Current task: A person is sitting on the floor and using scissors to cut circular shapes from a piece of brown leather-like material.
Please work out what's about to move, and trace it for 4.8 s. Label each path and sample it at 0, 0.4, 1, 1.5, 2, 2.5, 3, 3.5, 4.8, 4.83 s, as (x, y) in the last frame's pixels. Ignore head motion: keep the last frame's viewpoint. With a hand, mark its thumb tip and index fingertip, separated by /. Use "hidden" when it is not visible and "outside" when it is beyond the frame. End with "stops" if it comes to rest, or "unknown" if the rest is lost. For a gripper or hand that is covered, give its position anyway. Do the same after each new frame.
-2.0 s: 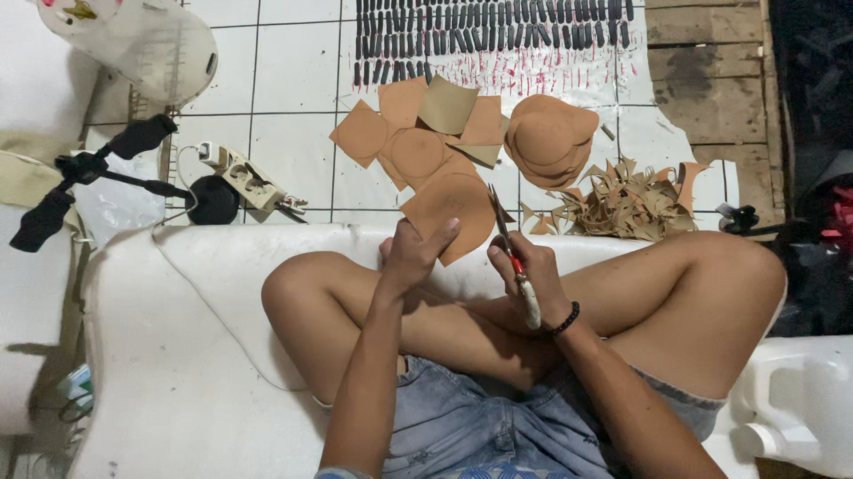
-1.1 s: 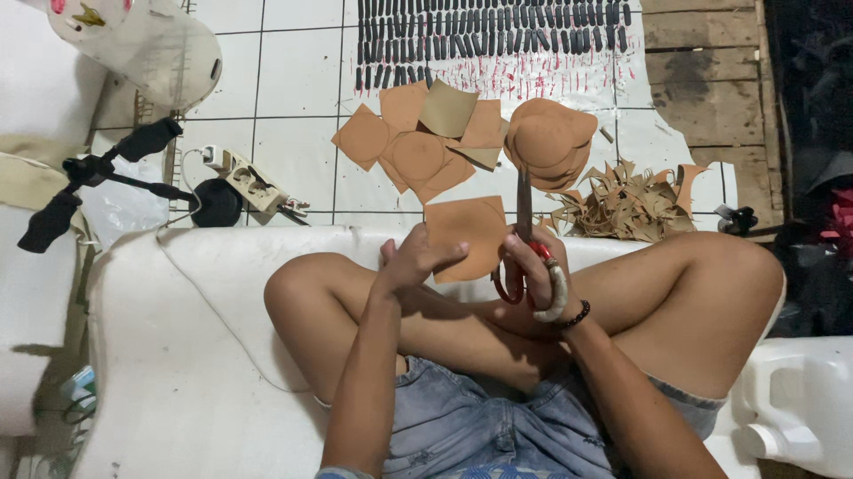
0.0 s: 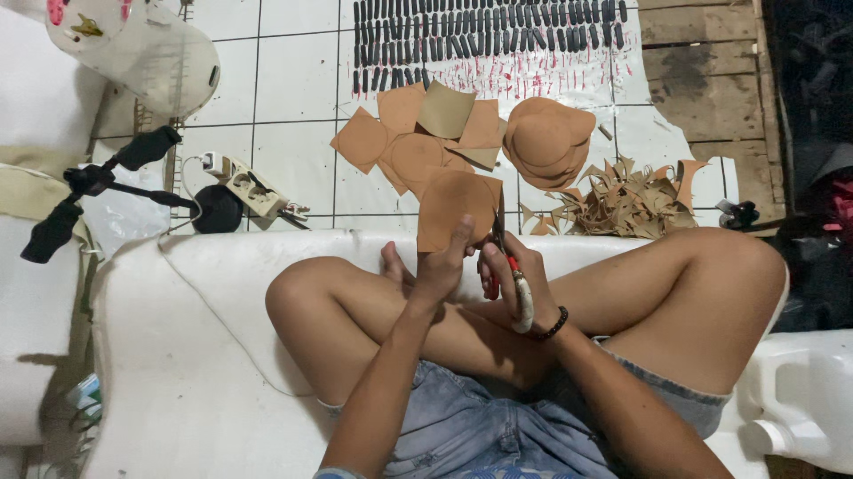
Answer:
red-handled scissors: (508, 259) (508, 259) (509, 259) (508, 260) (509, 260) (510, 259) (510, 259) (510, 261) (522, 239) (522, 240)
left hand: (467, 214)/(474, 244) (474, 219)/(475, 244) (468, 216)/(470, 238) (465, 213)/(462, 230) (465, 219)/(461, 221) (468, 229)/(459, 217) (458, 228)/(448, 211) (459, 235)/(447, 214) (477, 220)/(474, 232) (473, 217)/(472, 231)
right hand: (488, 242)/(480, 268) (486, 242)/(483, 268) (493, 241)/(485, 258) (488, 244)/(484, 257) (491, 244)/(490, 261) (494, 244)/(492, 266) (489, 248)/(489, 261) (490, 248)/(491, 255) (503, 226)/(502, 238) (504, 226)/(500, 237)

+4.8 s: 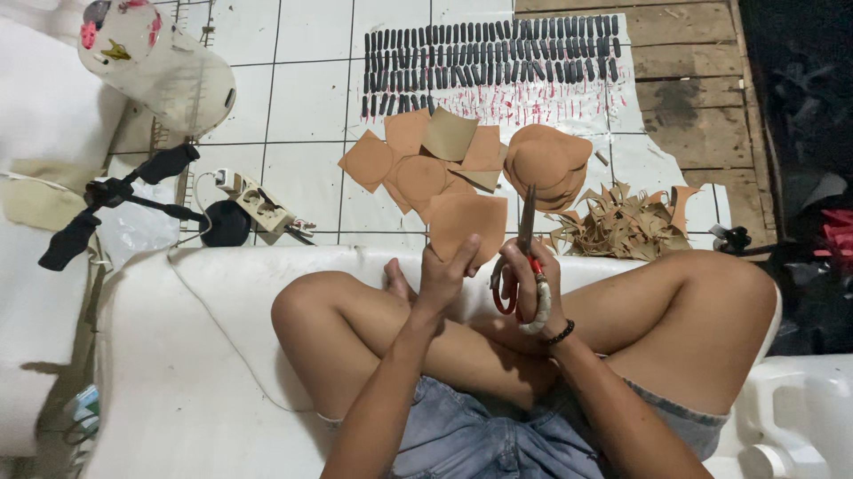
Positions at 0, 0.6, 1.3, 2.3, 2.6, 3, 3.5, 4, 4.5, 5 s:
red-handled scissors: (524, 258) (509, 271) stops
brown leather piece: (468, 229) (462, 225) (453, 223) (457, 226) (462, 226) (461, 226) (463, 227) (458, 224) (452, 219) (455, 226)
left hand: (477, 236)/(476, 248) (474, 233)/(473, 253) (464, 228)/(456, 238) (478, 242)/(470, 242) (477, 241)/(476, 241) (475, 244)/(474, 247) (478, 244)/(473, 247) (474, 240)/(462, 241) (464, 235)/(452, 235) (473, 236)/(467, 254)
right hand: (507, 244)/(502, 255) (491, 258)/(484, 274) (492, 260)/(493, 276) (490, 262)/(488, 277) (492, 259)/(487, 276) (495, 258)/(488, 273) (494, 258)/(491, 275) (498, 259)/(497, 277) (492, 261)/(495, 274) (491, 261)/(486, 272)

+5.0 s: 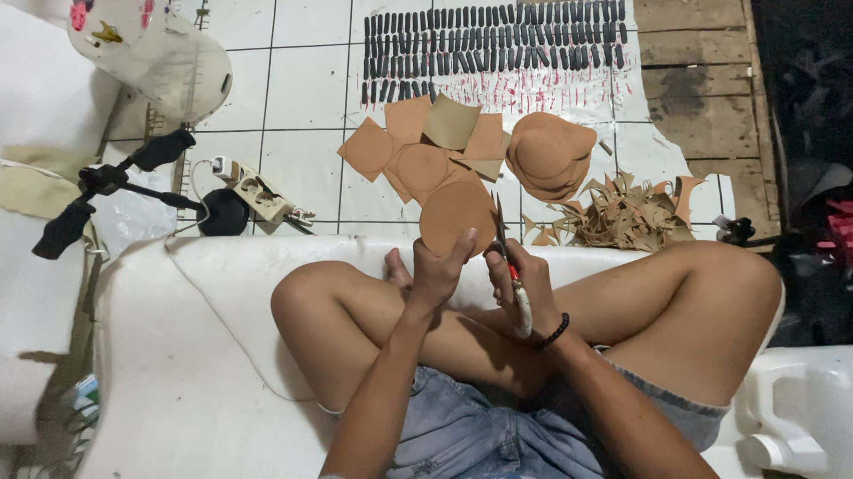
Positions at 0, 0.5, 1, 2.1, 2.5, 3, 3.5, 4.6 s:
left hand: (476, 228)/(469, 246) (469, 227)/(460, 246) (464, 222)/(456, 232) (456, 221)/(449, 221) (472, 226)/(461, 237) (470, 234)/(461, 233) (463, 225)/(454, 226) (467, 239)/(454, 220)

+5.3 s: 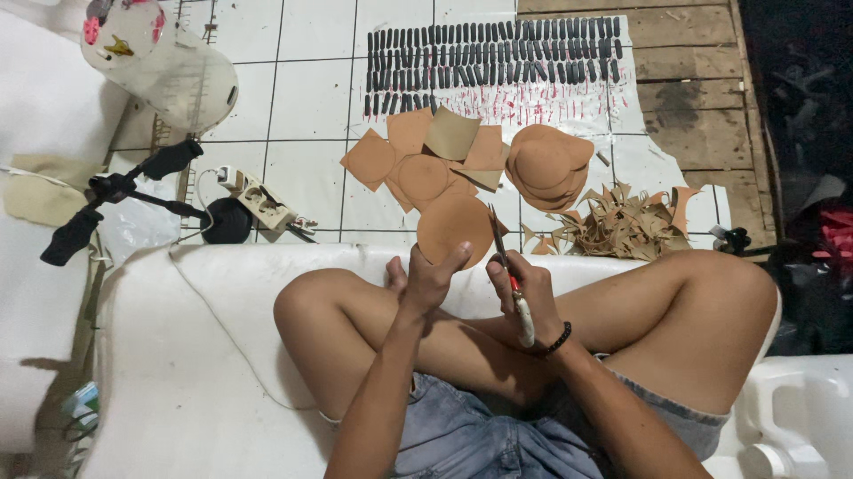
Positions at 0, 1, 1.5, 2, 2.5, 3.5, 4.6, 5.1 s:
red-handled scissors: (510, 277) (511, 278) (512, 274) (522, 265) (564, 220) (641, 181) (656, 188) (607, 193)
brown leather piece: (454, 232) (455, 231) (448, 229) (480, 249) (564, 144) stops
brown leather piece: (422, 177) (422, 177) (422, 177) (422, 177) (422, 177) (422, 177) (422, 177) (436, 135)
left hand: (470, 247)/(461, 231) (461, 246)/(454, 235) (458, 245)/(453, 234) (483, 255)/(474, 266) (446, 237)/(442, 218) (565, 218)/(546, 197) (529, 207)/(537, 186) (434, 184)/(406, 147)
right hand: (493, 262)/(493, 277) (493, 262)/(494, 275) (496, 262)/(496, 276) (501, 262)/(505, 273) (551, 200)/(551, 211) (625, 156)/(621, 160) (648, 167)/(644, 171) (593, 182)/(589, 187)

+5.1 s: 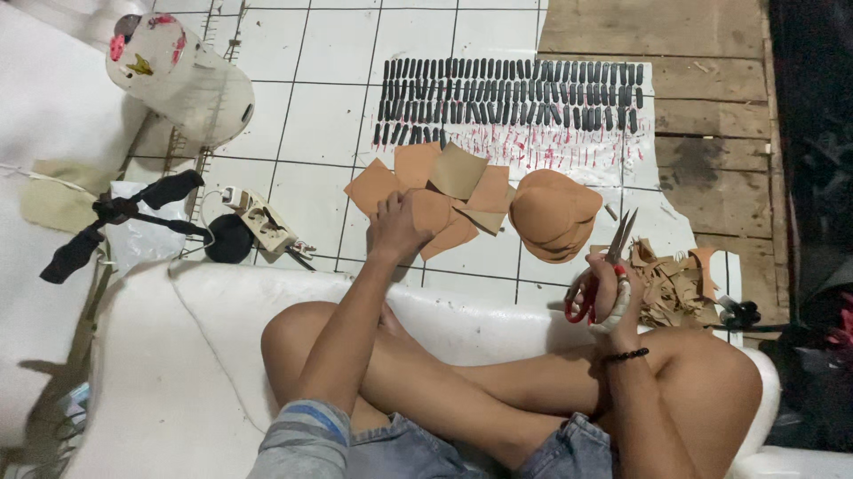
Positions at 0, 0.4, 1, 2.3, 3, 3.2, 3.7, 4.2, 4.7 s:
red-handled scissors: (606, 270) (602, 274) (561, 279) (539, 299) stops
brown leather piece: (426, 212) (434, 218) (530, 264) (508, 254) (516, 254) (513, 253) (506, 251) (525, 246) (516, 247)
left hand: (434, 234)/(410, 193) (433, 240)/(429, 221) (517, 271)/(509, 251) (483, 246)/(480, 230) (488, 249)/(484, 234) (485, 247)/(482, 233) (478, 243)/(471, 228) (495, 264)/(495, 233) (510, 263)/(506, 257)
right hand: (593, 257)/(589, 261) (585, 260)/(583, 268) (533, 278)/(535, 267) (518, 295)/(519, 304) (527, 296)/(527, 308) (527, 292)/(526, 303) (525, 292)/(523, 299) (524, 293)/(521, 304) (520, 293)/(517, 305)

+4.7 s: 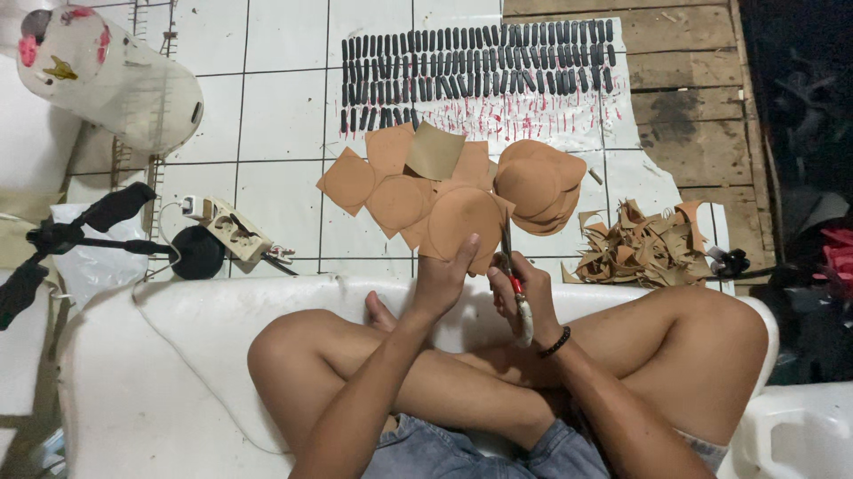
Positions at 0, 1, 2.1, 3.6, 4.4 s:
brown leather piece: (464, 228) (466, 227) (466, 232) (459, 234) (447, 234)
left hand: (476, 238)/(471, 231) (479, 231)/(476, 240) (477, 241)/(476, 240) (465, 232)/(456, 256) (442, 243)/(433, 258)

